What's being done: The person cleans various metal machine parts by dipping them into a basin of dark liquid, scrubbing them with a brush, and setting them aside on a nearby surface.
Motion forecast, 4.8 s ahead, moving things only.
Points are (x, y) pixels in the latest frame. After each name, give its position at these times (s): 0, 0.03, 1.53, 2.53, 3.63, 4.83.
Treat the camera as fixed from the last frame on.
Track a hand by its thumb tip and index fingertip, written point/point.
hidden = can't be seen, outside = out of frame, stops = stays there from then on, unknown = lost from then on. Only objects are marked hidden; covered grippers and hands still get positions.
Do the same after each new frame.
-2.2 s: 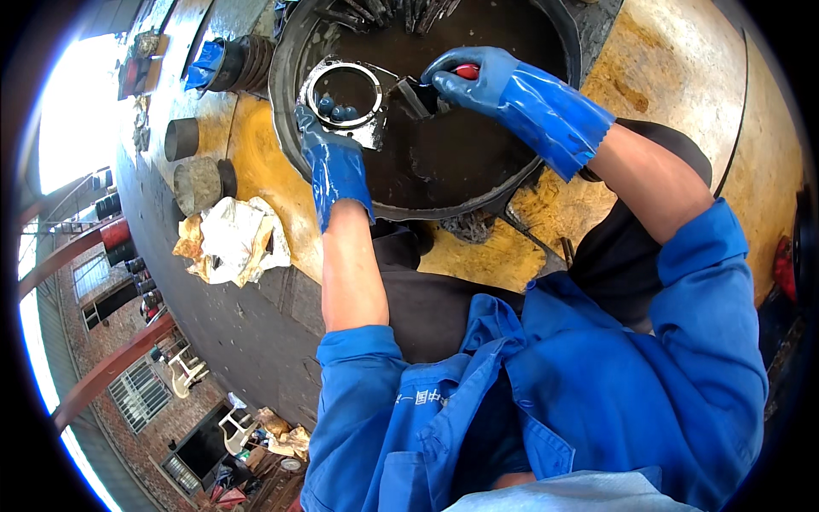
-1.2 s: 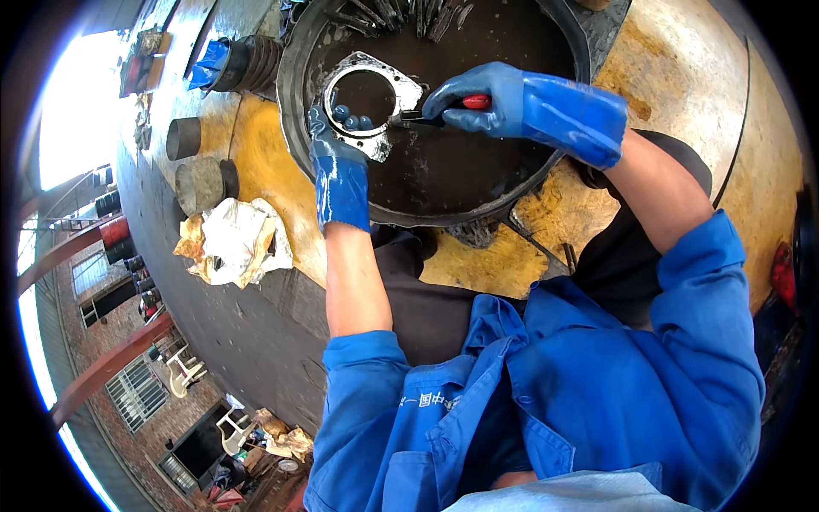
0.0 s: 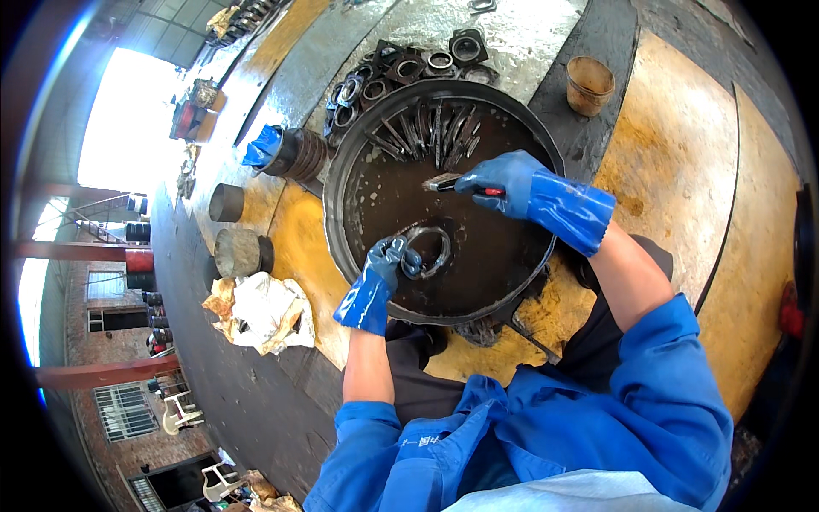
red-handled brush: (454, 186) (457, 184) hidden (454, 211) (464, 286) (459, 218)
rusty metal ring flange: (383, 146) (383, 146) (385, 162) (440, 244) (430, 259) (434, 245)
left hand: (403, 237)/(412, 252) (404, 239)/(413, 254) (377, 156)/(388, 167) (425, 241)/(438, 257) (418, 242)/(435, 255) (427, 251)/(427, 250)
right hand: (481, 199)/(465, 189) (482, 199)/(466, 188) (497, 221)/(491, 213) (452, 198)/(457, 202) (481, 287)/(471, 282) (468, 218)/(463, 211)

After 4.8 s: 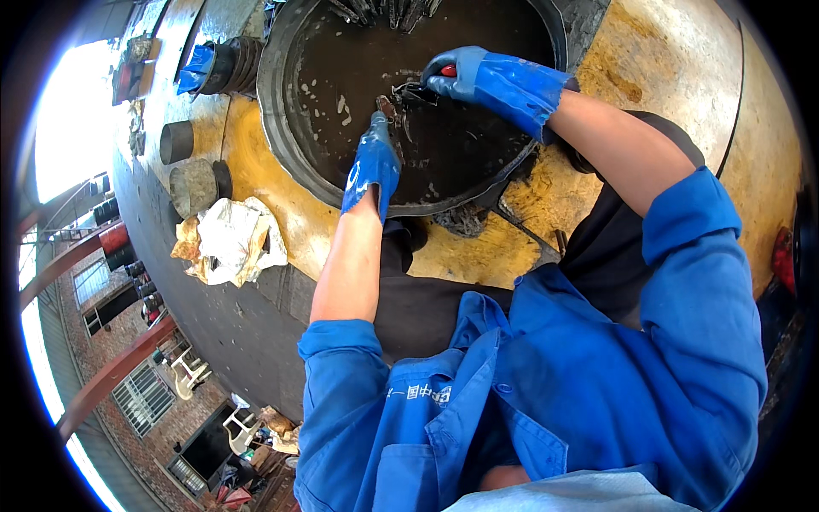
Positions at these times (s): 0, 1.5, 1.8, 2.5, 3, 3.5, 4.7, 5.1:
red-handled brush: (420, 87) (430, 109) (431, 117) (421, 110) (412, 76) (424, 115) (397, 99) (411, 128)
rusty metal ring flange: (392, 123) (393, 125) (392, 120) (388, 118) (378, 117) (385, 97) (383, 102) (379, 118)
left hand: (384, 133)/(386, 133) (380, 113)/(390, 118) (385, 105)/(398, 121) (383, 105)/(387, 109) (360, 97)/(373, 109) (366, 86)/(373, 93) (361, 91)/(379, 96) (362, 102)/(371, 108)
right hand: (431, 85)/(425, 79) (432, 91)/(437, 102) (438, 127)/(433, 118) (453, 123)/(435, 116) (414, 79)/(419, 88) (441, 118)/(422, 111) (424, 111)/(404, 101) (447, 151)/(424, 146)

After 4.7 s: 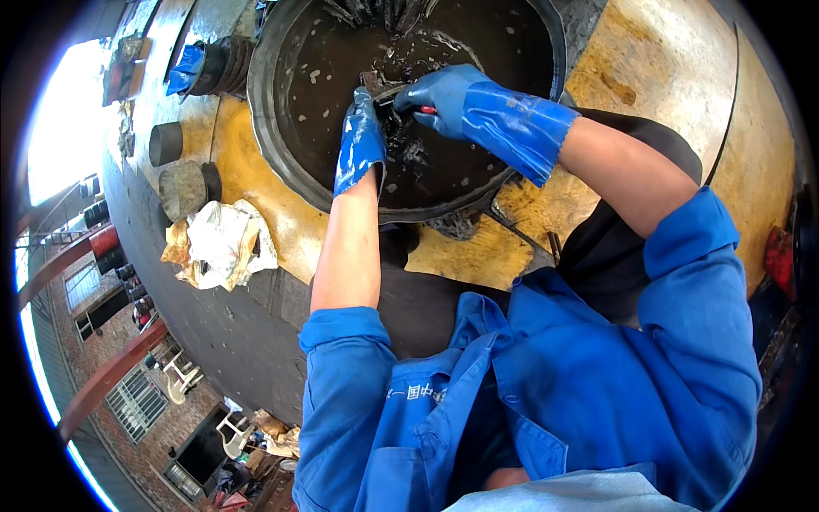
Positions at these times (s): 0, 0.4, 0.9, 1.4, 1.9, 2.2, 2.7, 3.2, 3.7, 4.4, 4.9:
red-handled brush: (397, 100) (410, 130) (412, 119) (412, 101) (421, 72) (411, 83) (427, 59) (420, 70) (415, 30) (427, 108) (432, 118)
rusty metal ring flange: (381, 102) (377, 119) (379, 112) (381, 105) (382, 103) (380, 96) (389, 89) (362, 83) (373, 88) (382, 122) (381, 119)
left hand: (360, 91)/(377, 96) (360, 102)/(368, 109) (360, 86)/(371, 101) (371, 99)/(387, 108) (367, 97)/(382, 101) (382, 96)/(389, 90) (368, 98)/(367, 89) (324, 89)/(326, 78) (338, 124)/(349, 115) (355, 105)/(372, 99) (367, 99)/(388, 98)
right hand: (424, 113)/(403, 102) (446, 154)/(423, 148) (453, 131)/(417, 132) (444, 101)/(418, 100) (440, 72)/(423, 64) (421, 64)/(419, 64) (444, 29)/(435, 41) (451, 35)/(439, 50) (438, 3)/(441, 17) (431, 76)/(434, 85) (431, 95)/(438, 90)

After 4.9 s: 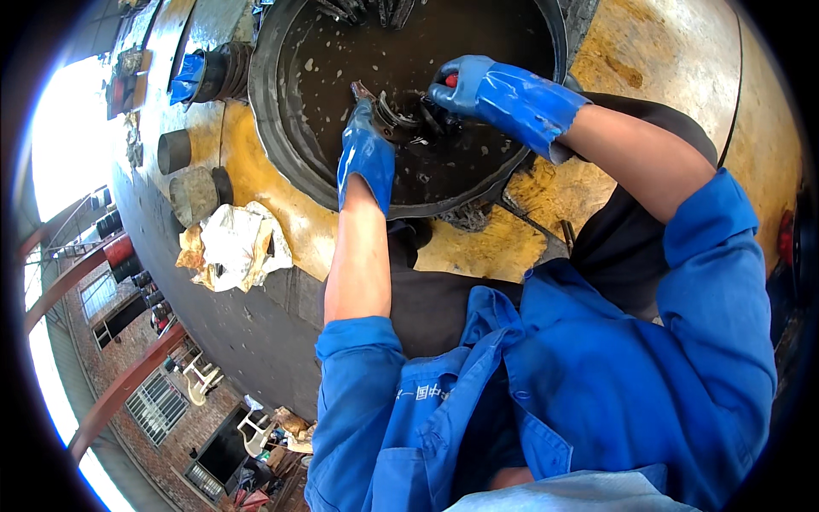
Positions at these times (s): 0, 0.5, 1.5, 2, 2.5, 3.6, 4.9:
red-handled brush: (436, 110) (399, 114) (466, 107) (456, 71) (454, 98) (443, 134) (412, 96)
rusty metal ring flange: (385, 114) (377, 117) (393, 95) (440, 94) (418, 115) (400, 149) (406, 144)
left hand: (370, 94)/(391, 92) (356, 102)/(385, 99) (405, 102)/(390, 89) (447, 109)/(444, 95) (413, 120)/(417, 109) (384, 150)/(373, 116) (380, 113)/(397, 110)
right hand: (434, 87)/(440, 81) (409, 97)/(408, 93) (466, 109)/(458, 100) (463, 72)/(456, 61) (463, 88)/(449, 79) (438, 138)/(439, 134) (409, 74)/(416, 84)

